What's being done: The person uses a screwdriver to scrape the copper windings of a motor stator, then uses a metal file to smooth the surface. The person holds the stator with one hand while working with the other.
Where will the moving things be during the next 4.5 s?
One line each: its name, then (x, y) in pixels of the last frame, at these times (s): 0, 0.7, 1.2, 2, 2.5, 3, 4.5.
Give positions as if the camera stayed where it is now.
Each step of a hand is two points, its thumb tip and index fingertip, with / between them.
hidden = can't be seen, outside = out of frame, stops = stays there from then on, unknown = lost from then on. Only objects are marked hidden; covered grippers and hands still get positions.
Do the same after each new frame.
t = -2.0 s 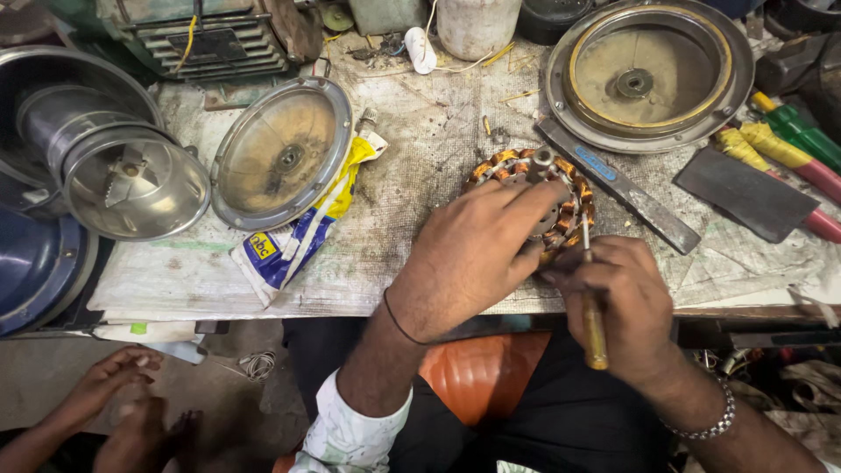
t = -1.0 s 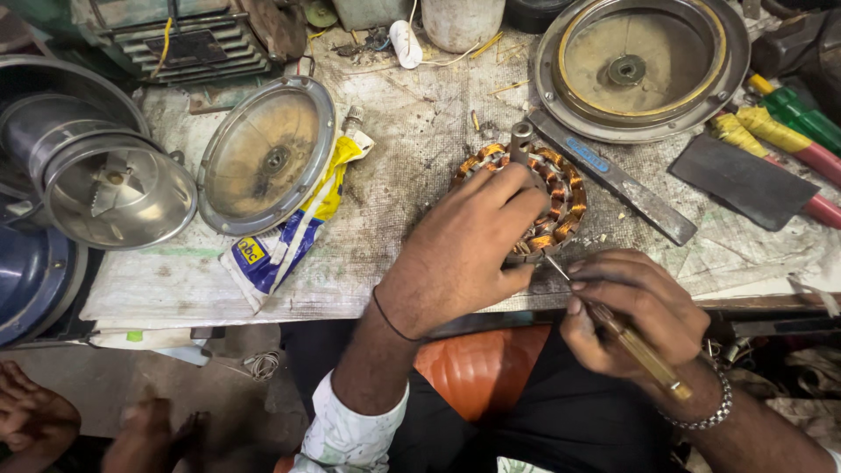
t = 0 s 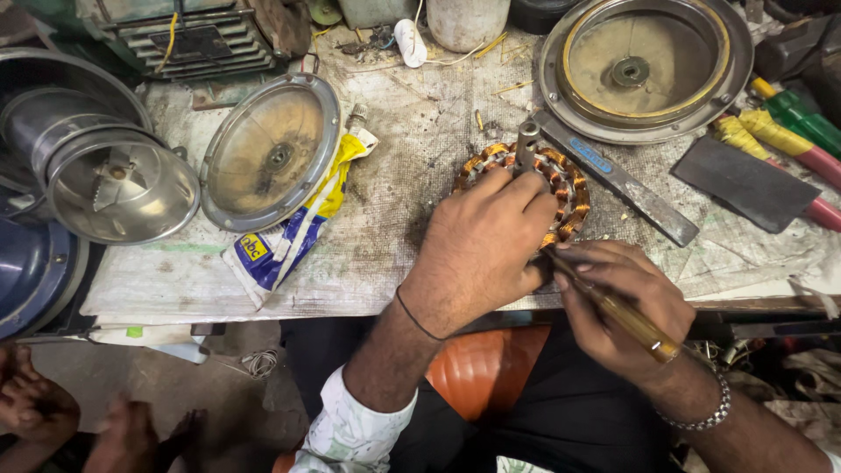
amber-handled screwdriver: (610, 305) (630, 286) (615, 306) (626, 291) (633, 286) (628, 299) (655, 290)
left hand: (536, 262)/(538, 215) (536, 248)/(534, 227) (536, 237)/(537, 229) (533, 237)/(539, 225) (539, 248)/(539, 227) (534, 238)/(537, 227) (533, 262)/(538, 218)
right hand: (559, 274)/(593, 262) (577, 265)/(603, 254) (563, 274)/(595, 266) (566, 269)/(589, 256) (573, 260)/(598, 249) (564, 269)/(585, 261) (593, 264)/(624, 254)

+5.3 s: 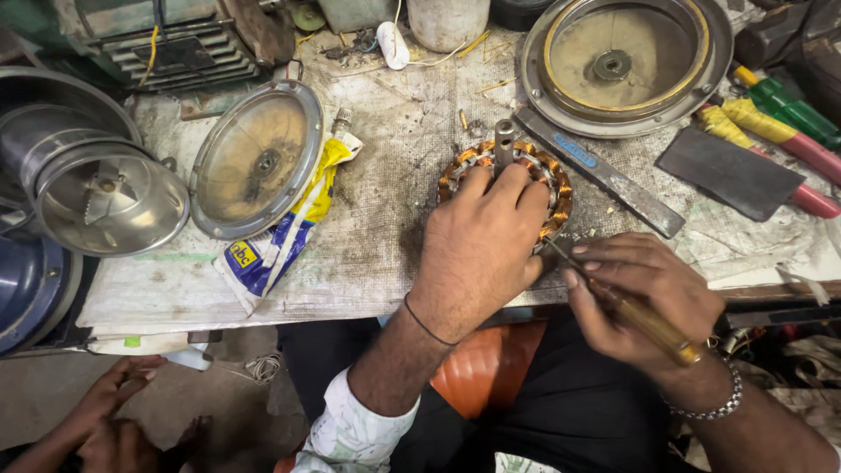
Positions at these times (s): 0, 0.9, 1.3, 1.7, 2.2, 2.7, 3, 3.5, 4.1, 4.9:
amber-handled screwdriver: (623, 302) (623, 275) (625, 277) (613, 287) (618, 281) (640, 242) (640, 263) (630, 268) (627, 260) (621, 260)
right hand: (565, 266)/(597, 266) (565, 255)/(587, 240) (562, 255)/(584, 240) (558, 257)/(579, 249) (562, 257)/(586, 246) (581, 242)/(598, 228) (580, 243)/(599, 238) (570, 249)/(588, 235) (567, 246)/(583, 234) (574, 249)/(592, 232)

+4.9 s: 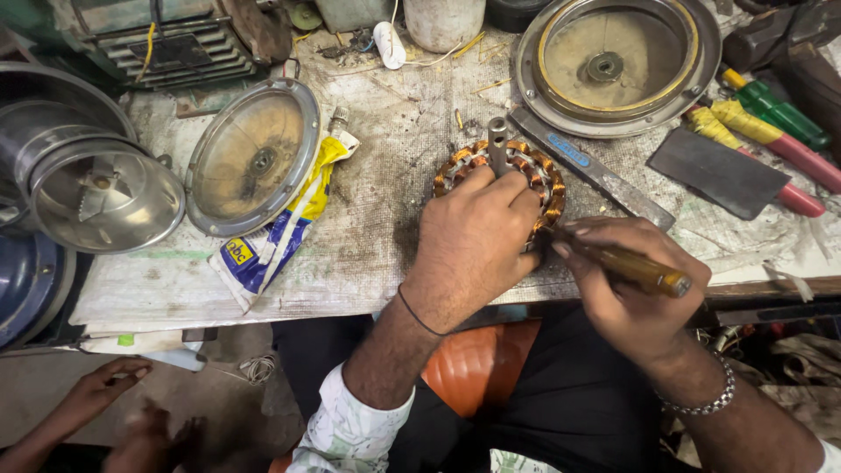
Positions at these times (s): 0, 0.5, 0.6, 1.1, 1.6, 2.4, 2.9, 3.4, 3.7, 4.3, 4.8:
amber-handled screwdriver: (614, 259) (637, 281) (635, 280) (617, 289) (609, 288) (619, 270) (623, 272) (624, 262) (620, 268) (598, 287) (606, 280)
left hand: (528, 254)/(521, 215) (519, 259)/(523, 212) (505, 266)/(516, 211) (529, 264)/(523, 207) (514, 242)/(517, 216) (520, 255)/(516, 216) stops
right hand: (568, 248)/(585, 231) (583, 252)/(619, 248) (584, 252)/(617, 248) (564, 256)/(595, 253) (557, 262)/(584, 254) (561, 256)/(582, 243) (569, 252)/(592, 243) (568, 247)/(587, 234) (562, 252)/(586, 237) (551, 260)/(573, 249) (553, 258)/(591, 253)

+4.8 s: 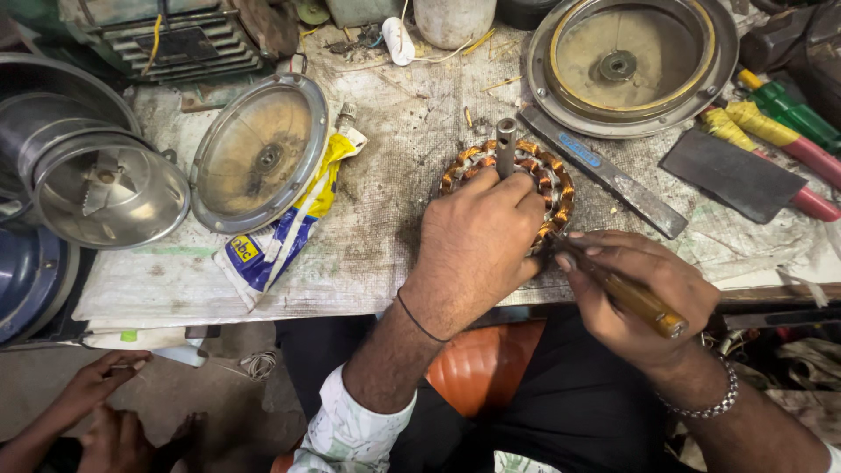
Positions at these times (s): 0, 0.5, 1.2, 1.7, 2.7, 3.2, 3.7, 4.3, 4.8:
amber-handled screwdriver: (614, 282) (614, 283) (634, 301) (633, 271) (628, 306) (617, 286) (619, 276) (607, 297) (606, 289)
left hand: (526, 257)/(523, 220) (522, 252)/(524, 221) (518, 268)/(524, 211) (501, 267)/(514, 210) (521, 223)/(517, 214) (515, 232)/(512, 221) (523, 236)/(516, 222) stops
right hand: (560, 259)/(599, 255) (562, 256)/(597, 250) (574, 261)/(623, 258) (587, 245)/(620, 235) (577, 277)/(600, 269) (568, 264)/(579, 251) (576, 259)/(605, 247) (563, 268)/(603, 272) (560, 271)/(587, 261)

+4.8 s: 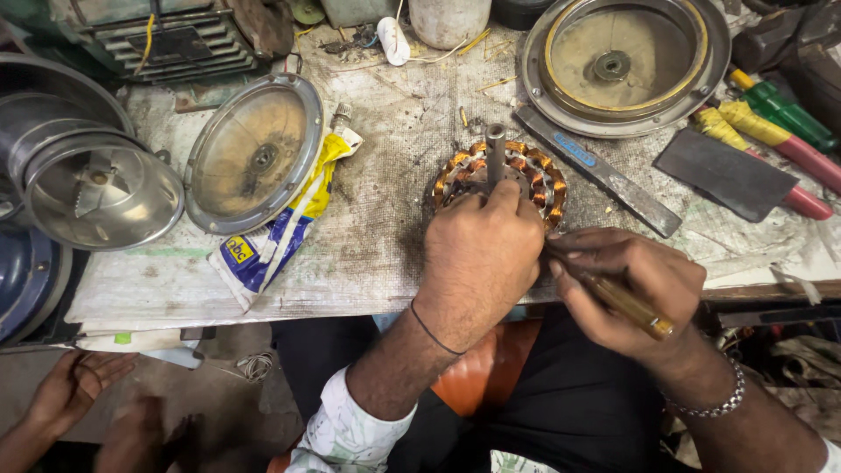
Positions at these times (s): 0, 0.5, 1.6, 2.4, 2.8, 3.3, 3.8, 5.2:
amber-handled screwdriver: (602, 288) (612, 274) (627, 264) (611, 276) (646, 270) (631, 279) (625, 293) (600, 293)
left hand: (519, 240)/(514, 218) (518, 249)/(512, 230) (527, 257)/(511, 222) (521, 258)/(510, 227) (522, 255)/(515, 197) (507, 278)/(497, 203) (516, 265)/(501, 205) (507, 246)/(500, 214)
right hand: (556, 270)/(583, 260) (562, 265)/(585, 256) (571, 250)/(592, 238) (559, 253)/(572, 242) (592, 244)/(606, 241) (578, 253)/(597, 242) (568, 264)/(594, 264) (551, 268)/(569, 261)

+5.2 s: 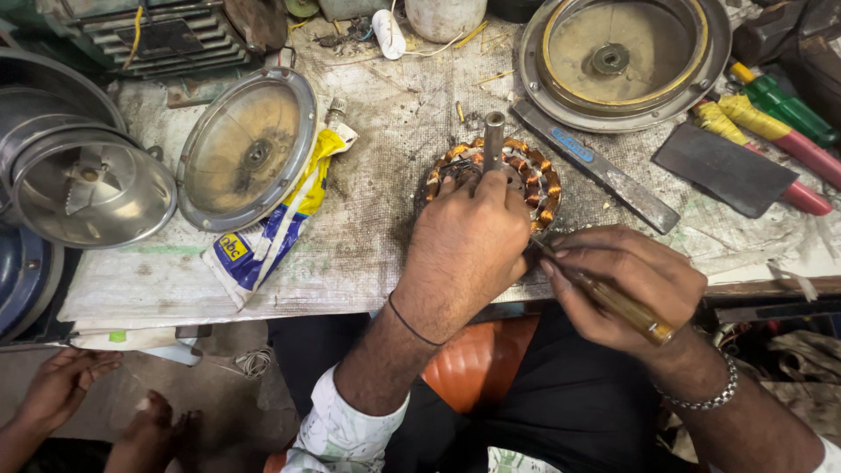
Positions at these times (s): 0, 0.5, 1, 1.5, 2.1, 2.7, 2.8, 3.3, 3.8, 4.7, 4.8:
amber-handled screwdriver: (598, 289) (607, 264) (603, 283) (603, 282) (606, 285) (601, 279) (601, 283) (598, 283) (604, 273) (596, 281) (596, 283)
left hand: (504, 242)/(497, 210) (514, 263)/(499, 219) (512, 250)/(498, 206) (511, 247)/(499, 205) (513, 254)/(496, 212) (512, 253)/(498, 210) (513, 250)/(498, 205) (509, 254)/(500, 201) (515, 254)/(499, 202) (514, 257)/(498, 213) (504, 251)/(497, 208)
right hand: (548, 264)/(566, 257) (556, 254)/(580, 237) (556, 253)/(578, 253) (549, 258)/(575, 251) (553, 255)/(574, 251) (548, 254)/(571, 241) (543, 258)/(566, 248) (543, 257)/(567, 247) (548, 250)/(569, 237) (539, 255)/(558, 242) (539, 256)/(558, 244)

